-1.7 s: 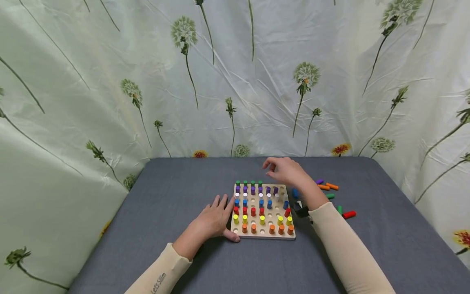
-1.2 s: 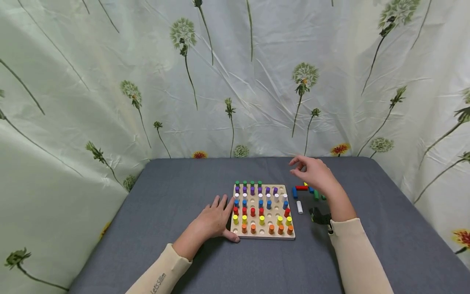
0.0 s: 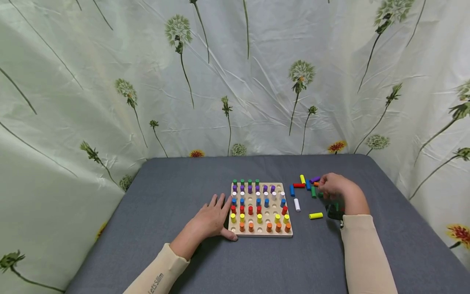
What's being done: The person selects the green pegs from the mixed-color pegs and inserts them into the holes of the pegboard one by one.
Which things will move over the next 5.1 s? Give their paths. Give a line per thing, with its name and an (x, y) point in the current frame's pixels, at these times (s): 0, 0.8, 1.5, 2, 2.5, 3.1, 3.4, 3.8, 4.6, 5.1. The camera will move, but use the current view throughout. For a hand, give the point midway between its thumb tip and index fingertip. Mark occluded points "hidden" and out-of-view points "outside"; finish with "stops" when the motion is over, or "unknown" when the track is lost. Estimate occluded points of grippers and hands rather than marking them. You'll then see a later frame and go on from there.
green cylindrical peg: (322, 194) (323, 195) (320, 193) (316, 174) (300, 171) (287, 172) (279, 173) (271, 172) (271, 177) (268, 178)
right hand: (320, 192) (321, 196) (319, 191) (310, 177) (295, 173) (282, 174) (274, 175) (268, 175) (267, 179) (265, 179)

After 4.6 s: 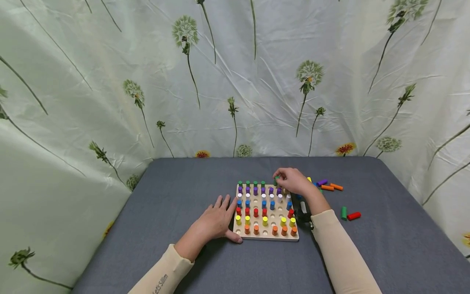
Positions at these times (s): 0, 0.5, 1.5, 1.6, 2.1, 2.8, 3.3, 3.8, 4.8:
right hand: (273, 181) (271, 181) (269, 181) (269, 181) (268, 183) (268, 185) (282, 173) (312, 176) (321, 193)

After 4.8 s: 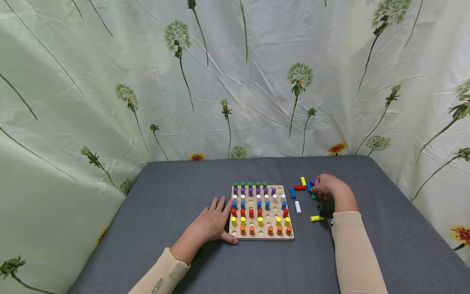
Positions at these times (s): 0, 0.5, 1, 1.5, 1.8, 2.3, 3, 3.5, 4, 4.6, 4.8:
green cylindrical peg: (314, 195) (314, 196) (313, 196) (307, 171) (297, 167) (281, 173) (274, 179) (275, 180) stops
right hand: (314, 192) (313, 193) (313, 193) (303, 174) (292, 171) (276, 178) (268, 184) (269, 186) stops

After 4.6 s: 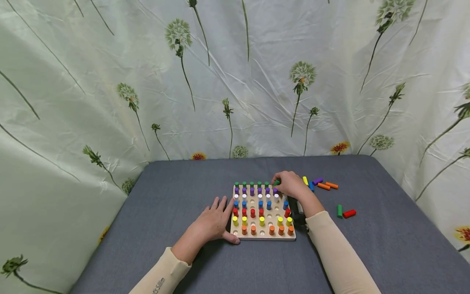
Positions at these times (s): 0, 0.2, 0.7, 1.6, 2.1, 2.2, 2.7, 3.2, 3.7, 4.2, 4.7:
green cylindrical peg: (339, 211) (339, 211) (339, 211) (339, 211) (339, 211) (339, 211) (339, 211) (335, 209) (328, 202) (301, 180) (286, 180)
right hand: (271, 188) (272, 189) (273, 187) (326, 186) (335, 200) (336, 201) (335, 205) (332, 205) (321, 197) (298, 178) (284, 180)

